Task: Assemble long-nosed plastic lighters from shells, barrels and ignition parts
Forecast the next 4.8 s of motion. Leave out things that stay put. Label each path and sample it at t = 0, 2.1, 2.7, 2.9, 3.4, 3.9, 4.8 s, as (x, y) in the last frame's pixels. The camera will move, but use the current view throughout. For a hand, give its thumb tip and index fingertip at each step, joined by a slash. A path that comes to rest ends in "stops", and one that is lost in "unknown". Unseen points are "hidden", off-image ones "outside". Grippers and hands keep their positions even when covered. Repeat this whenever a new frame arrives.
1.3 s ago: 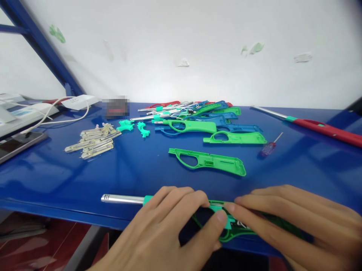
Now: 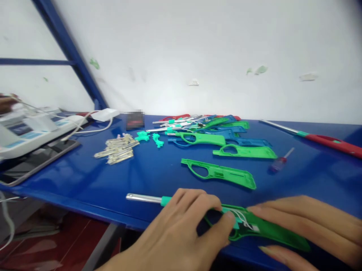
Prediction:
green lighter shell with metal barrel and teal trigger: (236, 219) (224, 215) stops
clear plastic fuel tank: hidden hidden (243, 185) (245, 191) (231, 196) (228, 201) (223, 204)
left hand: (224, 227)/(231, 221) (121, 123)/(120, 118) (201, 182)/(225, 191) (205, 187)/(221, 189) (209, 189)/(207, 201) (231, 215)/(184, 205) (227, 220)/(174, 206)

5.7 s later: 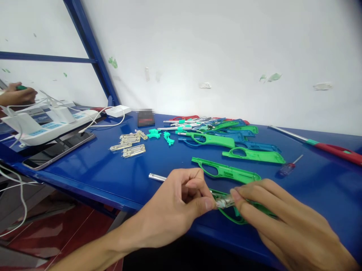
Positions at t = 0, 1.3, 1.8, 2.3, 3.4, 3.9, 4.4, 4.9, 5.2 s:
green lighter shell with metal barrel and teal trigger: (231, 212) (260, 217) (264, 212) (242, 207) stops
clear plastic fuel tank: (228, 202) (279, 216) (277, 214) (278, 212) (278, 206) (275, 203) (270, 203) (269, 204) (265, 203)
left hand: (247, 209)/(199, 206) (217, 204)/(233, 214) (231, 211)/(240, 223) (232, 192)/(233, 202) (236, 191)/(246, 198) (238, 192)/(244, 200) (238, 192)/(243, 202) (238, 192)/(241, 202) (235, 193)/(240, 202)
right hand: (252, 204)/(231, 213) (305, 226)/(269, 211) (299, 233)/(263, 210) (293, 222)/(266, 207) (292, 214)/(270, 202) (300, 218)/(279, 198) (306, 226)/(285, 204) (299, 227)/(285, 205) (298, 231)/(284, 211)

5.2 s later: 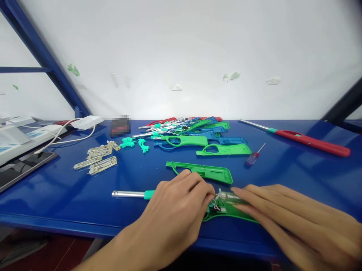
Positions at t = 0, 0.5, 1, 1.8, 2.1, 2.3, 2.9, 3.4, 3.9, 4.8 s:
green lighter shell with metal barrel and teal trigger: (213, 206) (213, 208) (213, 209) (213, 208) (213, 212) (210, 209) (206, 203) (206, 203) (205, 203) (213, 209)
clear plastic fuel tank: (233, 197) (232, 198) (232, 199) (233, 200) (236, 203) (240, 203) (241, 205) (241, 206) (239, 206) (234, 208)
left hand: (205, 193)/(210, 202) (202, 197)/(210, 204) (201, 195)/(210, 202) (209, 199)/(218, 203) (213, 220)/(221, 202) (213, 214)/(219, 204) (213, 216)/(224, 207) (202, 211)/(224, 208) (211, 213)/(222, 207) (213, 213)/(222, 204)
right hand: (263, 218)/(243, 204) (260, 238)/(236, 206) (251, 217)/(235, 208) (255, 209)/(232, 199) (250, 207)/(231, 198) (247, 209)/(236, 196) (243, 214)/(233, 204) (240, 211)/(230, 205) (238, 211)/(230, 206) (250, 219)/(236, 210)

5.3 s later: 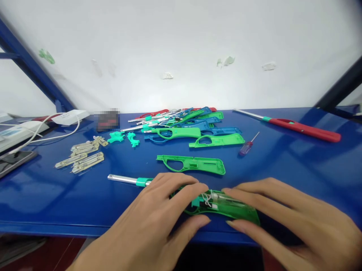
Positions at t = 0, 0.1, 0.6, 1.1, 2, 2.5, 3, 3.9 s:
green lighter shell with metal barrel and teal trigger: (199, 201) (199, 201) (199, 207) (200, 208) (198, 196) (198, 194) stops
clear plastic fuel tank: (231, 202) (232, 202) (228, 204) (229, 209) (222, 194) (220, 189) stops
left hand: (204, 210)/(210, 192) (199, 204)/(211, 194) (192, 201)/(202, 193) (189, 200)/(201, 200) (194, 194)/(200, 194) (191, 194)/(196, 193) (192, 191)/(196, 189) (195, 190)/(196, 192)
right hand: (235, 214)/(222, 197) (235, 213)/(223, 196) (240, 215)/(229, 208) (247, 225)/(230, 217) (233, 206)/(219, 207) (229, 202)/(215, 199) (222, 199)/(213, 198) (223, 199)/(213, 198)

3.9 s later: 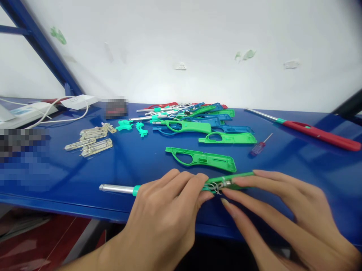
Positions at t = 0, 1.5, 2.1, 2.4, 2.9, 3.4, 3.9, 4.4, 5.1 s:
green lighter shell with metal barrel and teal trigger: (210, 185) (209, 184) (213, 191) (201, 189) (201, 189) (202, 190) (202, 190) (205, 187) (209, 190)
clear plastic fuel tank: (231, 183) (231, 181) (241, 189) (233, 190) (234, 190) (233, 193) (234, 193) (239, 190) (239, 190)
left hand: (208, 183)/(208, 186) (205, 180)/(204, 183) (215, 192)/(211, 175) (162, 176)/(173, 166) (164, 180)/(177, 188) (159, 186)/(178, 193) (154, 195)/(173, 194) (166, 185)/(179, 189) (199, 203)/(208, 188)
right hand: (236, 195)/(226, 193) (235, 201)/(223, 194) (230, 203)/(220, 185) (229, 204)/(220, 185) (234, 205)/(221, 188) (235, 205)/(222, 189) (230, 206)/(222, 192) (214, 179)/(211, 155) (228, 183)/(217, 171)

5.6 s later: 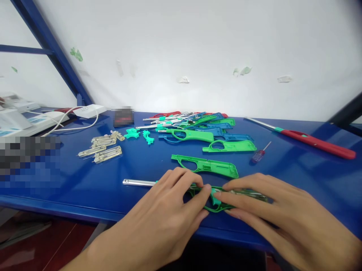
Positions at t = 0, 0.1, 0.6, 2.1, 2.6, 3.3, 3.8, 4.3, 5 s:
green lighter shell with metal barrel and teal trigger: (214, 196) (213, 197) (211, 197) (209, 197) (207, 199) (208, 202) (207, 201) (205, 199) (205, 198)
left hand: (205, 206)/(209, 203) (203, 206)/(205, 210) (198, 202)/(209, 178) (173, 190)/(184, 198) (185, 196)/(187, 202) (195, 196)/(195, 207) (190, 193)/(196, 207) (192, 195)/(196, 200) (194, 192)/(191, 199)
right hand: (236, 205)/(209, 193) (238, 205)/(210, 202) (238, 206)/(210, 198) (213, 216)/(202, 196) (235, 209)/(208, 201) (236, 221)/(210, 205) (239, 221)/(210, 204) (235, 226)/(211, 205) (244, 219)/(212, 204)

